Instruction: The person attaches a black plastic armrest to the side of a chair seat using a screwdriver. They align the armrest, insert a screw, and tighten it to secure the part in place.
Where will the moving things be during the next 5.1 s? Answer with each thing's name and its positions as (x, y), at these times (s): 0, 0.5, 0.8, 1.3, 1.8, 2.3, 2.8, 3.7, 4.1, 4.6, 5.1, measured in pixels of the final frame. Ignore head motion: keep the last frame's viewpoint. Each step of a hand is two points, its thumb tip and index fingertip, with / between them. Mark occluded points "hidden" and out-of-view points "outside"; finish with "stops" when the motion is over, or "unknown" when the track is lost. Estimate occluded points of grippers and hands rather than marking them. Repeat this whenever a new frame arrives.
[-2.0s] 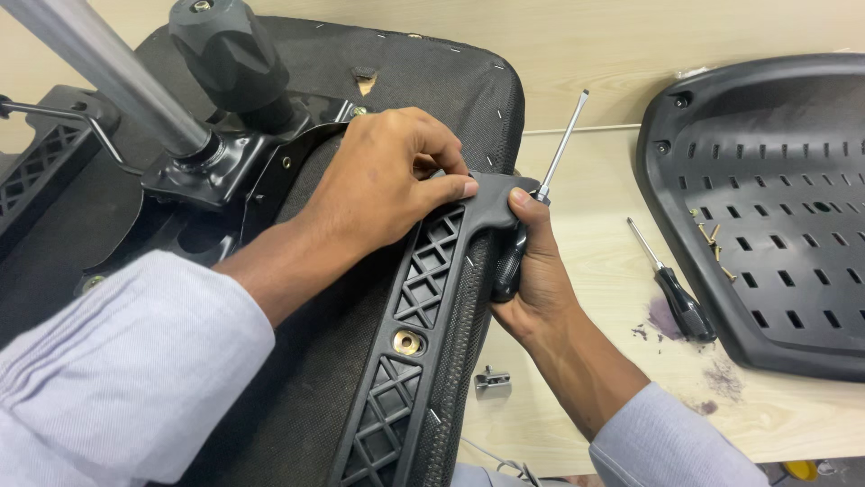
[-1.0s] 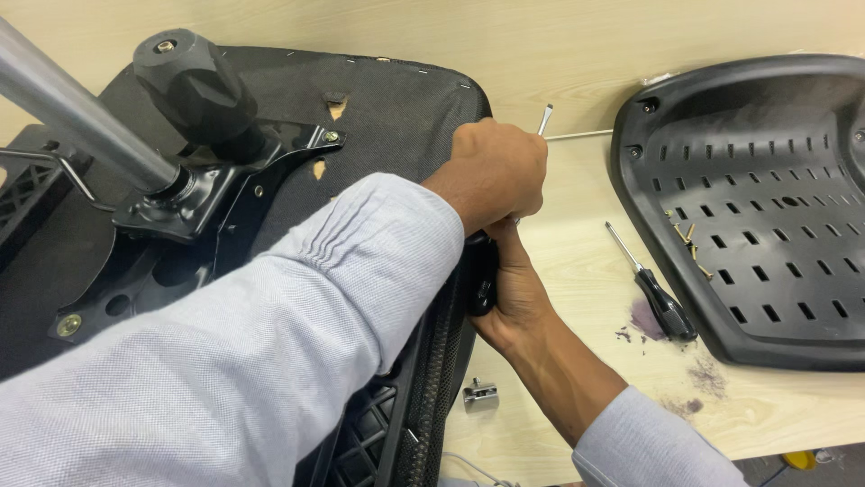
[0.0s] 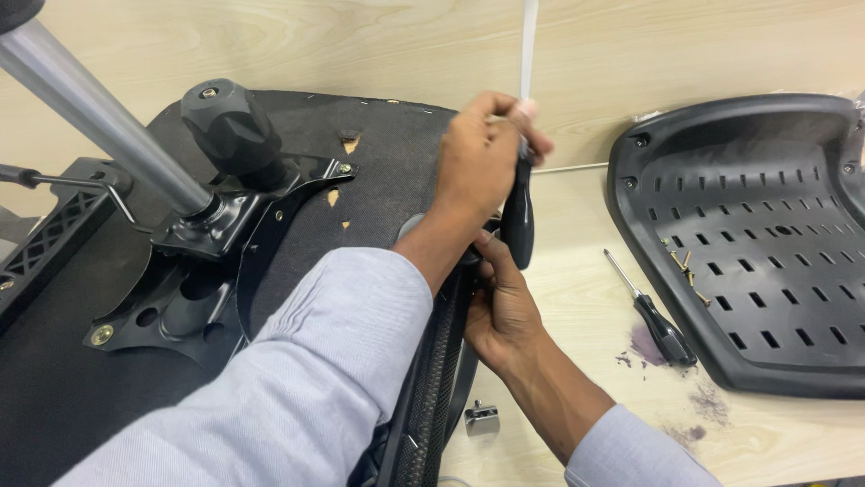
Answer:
large black-handled flathead screwdriver: (522, 156) (373, 160) (336, 203) (267, 246) (159, 114) (162, 86) (259, 78) (314, 90) (298, 87) (310, 93) (334, 63)
black plastic lattice armrest: (423, 358) (397, 340) (392, 347) (389, 341) (390, 342) (390, 341) (392, 342) stops
left hand: (520, 98)/(525, 112) (368, 117)/(395, 109) (323, 137)/(372, 160) (226, 227)/(303, 216) (204, 105)/(237, 112) outside outside (233, 24)/outside (208, 29)/outside (228, 34)/outside outside
right hand: (478, 234)/(458, 244) (482, 236)/(459, 255) (472, 238)/(445, 252) (474, 238)/(441, 259) (473, 241)/(438, 260) (474, 241)/(440, 264) (475, 241)/(446, 265) (479, 238)/(450, 258) (477, 241)/(452, 266) stops

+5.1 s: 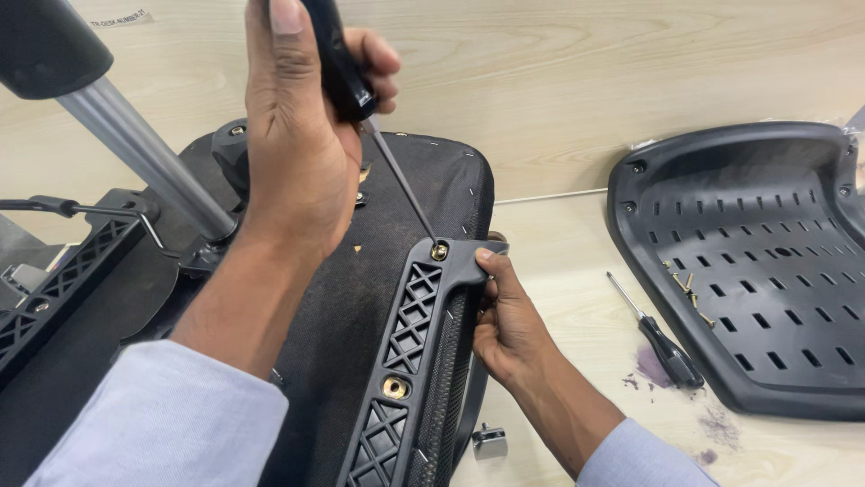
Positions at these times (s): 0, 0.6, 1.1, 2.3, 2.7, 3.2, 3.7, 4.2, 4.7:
large black-handled flathead screwdriver: (355, 97) (409, 80) (387, 80) (370, 92) (369, 92) (375, 93) (426, 71) (441, 60) (417, 68)
left hand: (282, 27)/(343, 8) outside outside (324, 29)/(351, 62) (317, 32)/(344, 74) (321, 26)/(357, 62) outside outside outside

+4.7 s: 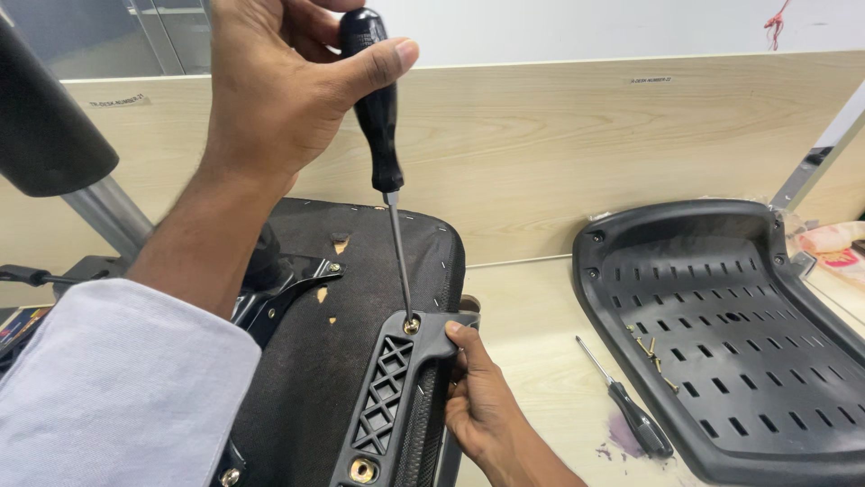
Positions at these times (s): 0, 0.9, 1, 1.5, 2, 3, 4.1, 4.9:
left hand: (408, 48)/(363, 23) (410, 56)/(390, 34) (381, 20)/(398, 30) (419, 46)/(369, 22) outside/(376, 17) outside/(377, 41) (386, 26)/(420, 6) (391, 49)/(422, 15)

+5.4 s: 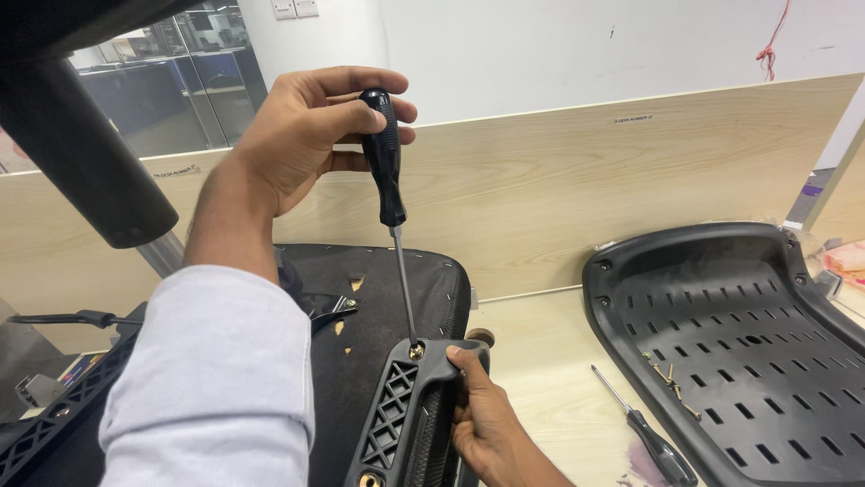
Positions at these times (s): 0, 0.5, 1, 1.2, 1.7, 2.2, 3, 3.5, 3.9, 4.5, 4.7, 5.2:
large black-handled flathead screwdriver: (392, 212) (400, 208) (381, 207) (369, 211) (361, 225) (381, 222) (372, 215) hidden hidden hidden hidden hidden
left hand: (380, 123)/(402, 87) (395, 117)/(418, 99) (358, 118)/(383, 96) (334, 118)/(353, 93) (361, 124)/(320, 113) (392, 99)/(359, 86) (330, 112)/(341, 90) (429, 339)/(431, 325) (418, 360)/(423, 347) (435, 352)/(412, 340) (439, 347)/(413, 335) (419, 346)/(416, 339)

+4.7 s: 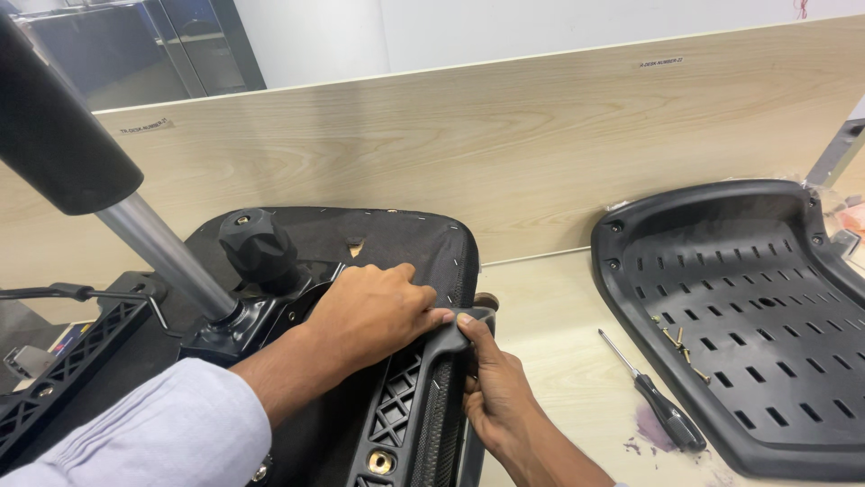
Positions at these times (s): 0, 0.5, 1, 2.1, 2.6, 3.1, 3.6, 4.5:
left hand: (445, 317)/(418, 305) (424, 317)/(421, 309) (450, 308)/(423, 292) (439, 313)/(425, 300) (420, 316)/(428, 307) (440, 313)/(413, 308) (436, 308)/(419, 305) (443, 305)/(413, 303)

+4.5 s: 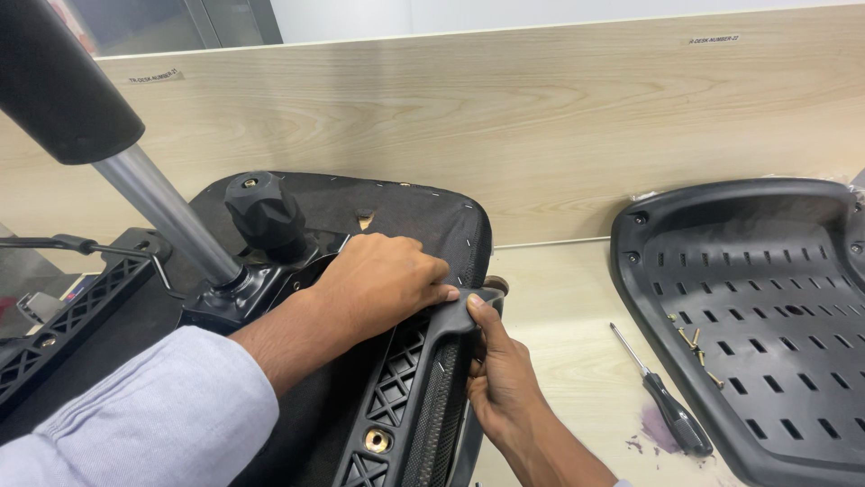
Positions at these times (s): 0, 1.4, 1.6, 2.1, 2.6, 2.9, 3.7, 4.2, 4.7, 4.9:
large black-handled flathead screwdriver: hidden hidden hidden (325, 340) (406, 275) (312, 352) (322, 354) (321, 356) (322, 344) (324, 347)
left hand: (454, 294)/(423, 289) (448, 298)/(421, 295) (447, 297)/(418, 296) (441, 299)/(428, 295) (429, 311)/(419, 302) (432, 310)/(409, 301) (429, 301)/(416, 320) (423, 302)/(411, 321) (429, 304)/(415, 313) (430, 302)/(414, 312)
right hand: (476, 301)/(451, 326) (476, 284)/(439, 307) (471, 277)/(437, 306) (472, 281)/(439, 314) (469, 283)/(436, 317) (472, 284)/(436, 316) (470, 286)/(437, 321) (471, 284)/(438, 316) (475, 287)/(438, 320) (477, 287)/(438, 321)

